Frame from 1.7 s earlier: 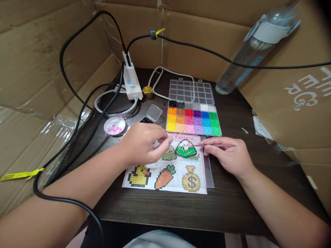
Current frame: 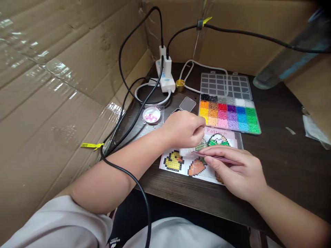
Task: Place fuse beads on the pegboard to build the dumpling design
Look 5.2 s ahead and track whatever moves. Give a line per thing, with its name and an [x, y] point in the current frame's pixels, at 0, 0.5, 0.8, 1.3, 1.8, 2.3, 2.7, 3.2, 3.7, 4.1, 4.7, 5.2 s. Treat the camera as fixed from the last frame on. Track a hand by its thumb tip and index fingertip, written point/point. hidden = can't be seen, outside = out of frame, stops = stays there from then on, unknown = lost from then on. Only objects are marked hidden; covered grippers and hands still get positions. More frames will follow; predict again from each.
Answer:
pink tweezers: [217, 158] [216, 154] [215, 153] [218, 150] [217, 151] [216, 151] [215, 150] [215, 151] [215, 151] [215, 150] [214, 151] [221, 148]
right hand: [207, 158]/[201, 157] [206, 153]/[201, 152] [206, 154]/[201, 153] [205, 150]/[201, 147] [203, 149]/[200, 147] [203, 149]/[200, 147] [202, 149]/[199, 147] [202, 149]/[199, 148] [201, 149]/[199, 148] [201, 149]/[199, 148] [201, 150]/[198, 149] [207, 148]/[204, 145]

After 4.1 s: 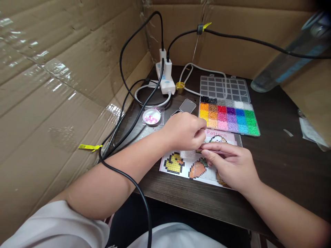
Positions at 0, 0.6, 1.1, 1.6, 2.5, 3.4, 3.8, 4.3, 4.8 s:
pink tweezers: [216, 152] [215, 152] [222, 150] [255, 135] [248, 133] [248, 133] [257, 138] [214, 153] [211, 153]
right hand: [202, 150]/[200, 150] [202, 151]/[199, 150] [208, 149]/[204, 147] [242, 139]/[238, 136] [240, 136]/[235, 134] [239, 136]/[233, 135] [245, 142]/[243, 138] [204, 154]/[201, 153] [200, 155]/[200, 155]

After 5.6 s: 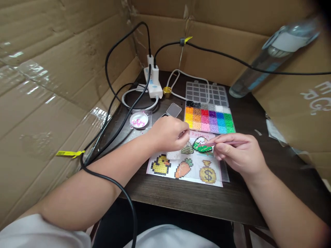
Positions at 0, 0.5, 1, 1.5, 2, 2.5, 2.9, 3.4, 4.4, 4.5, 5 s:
pink tweezers: [223, 143] [228, 134] [227, 135] [228, 135] [227, 134] [205, 156] [197, 155] [195, 155] stops
right hand: [215, 144]/[213, 143] [222, 137]/[217, 135] [220, 137]/[216, 136] [220, 137]/[216, 137] [222, 136]/[217, 135] [196, 157]/[192, 155] [186, 156]/[184, 156] stops

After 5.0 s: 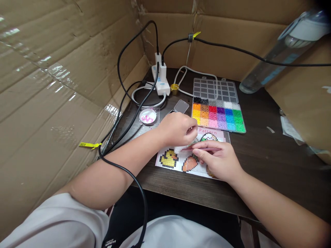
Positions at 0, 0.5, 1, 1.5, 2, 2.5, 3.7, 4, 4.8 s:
pink tweezers: [200, 148] [200, 148] [201, 148] [204, 147] [201, 149] [200, 149] [240, 130] [236, 130] [236, 130]
right hand: [192, 150]/[191, 150] [192, 150]/[192, 150] [192, 150]/[190, 149] [193, 149]/[192, 149] [192, 150]/[190, 150] [192, 150]/[190, 150] [231, 133]/[229, 131] [231, 132]/[227, 131] [229, 132]/[224, 132]

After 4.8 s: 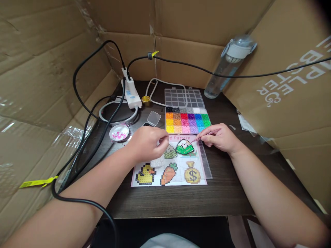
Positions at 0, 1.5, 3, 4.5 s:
pink tweezers: [205, 136] [195, 151] [175, 160] [205, 136]
right hand: [200, 138]/[196, 138] [189, 153]/[187, 151] [167, 164]/[165, 164] [198, 138]/[196, 138]

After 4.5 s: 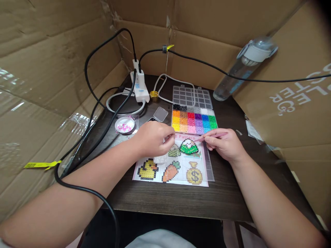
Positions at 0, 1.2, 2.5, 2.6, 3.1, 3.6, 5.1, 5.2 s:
pink tweezers: [211, 137] [216, 140] [182, 157] [182, 157] [181, 157] [181, 157] [210, 138] [210, 138]
right hand: [204, 138]/[202, 138] [205, 141]/[203, 139] [173, 160]/[172, 159] [173, 160]/[173, 159] [172, 160]/[172, 159] [172, 160]/[172, 159] [205, 139]/[201, 138] [204, 139]/[201, 138]

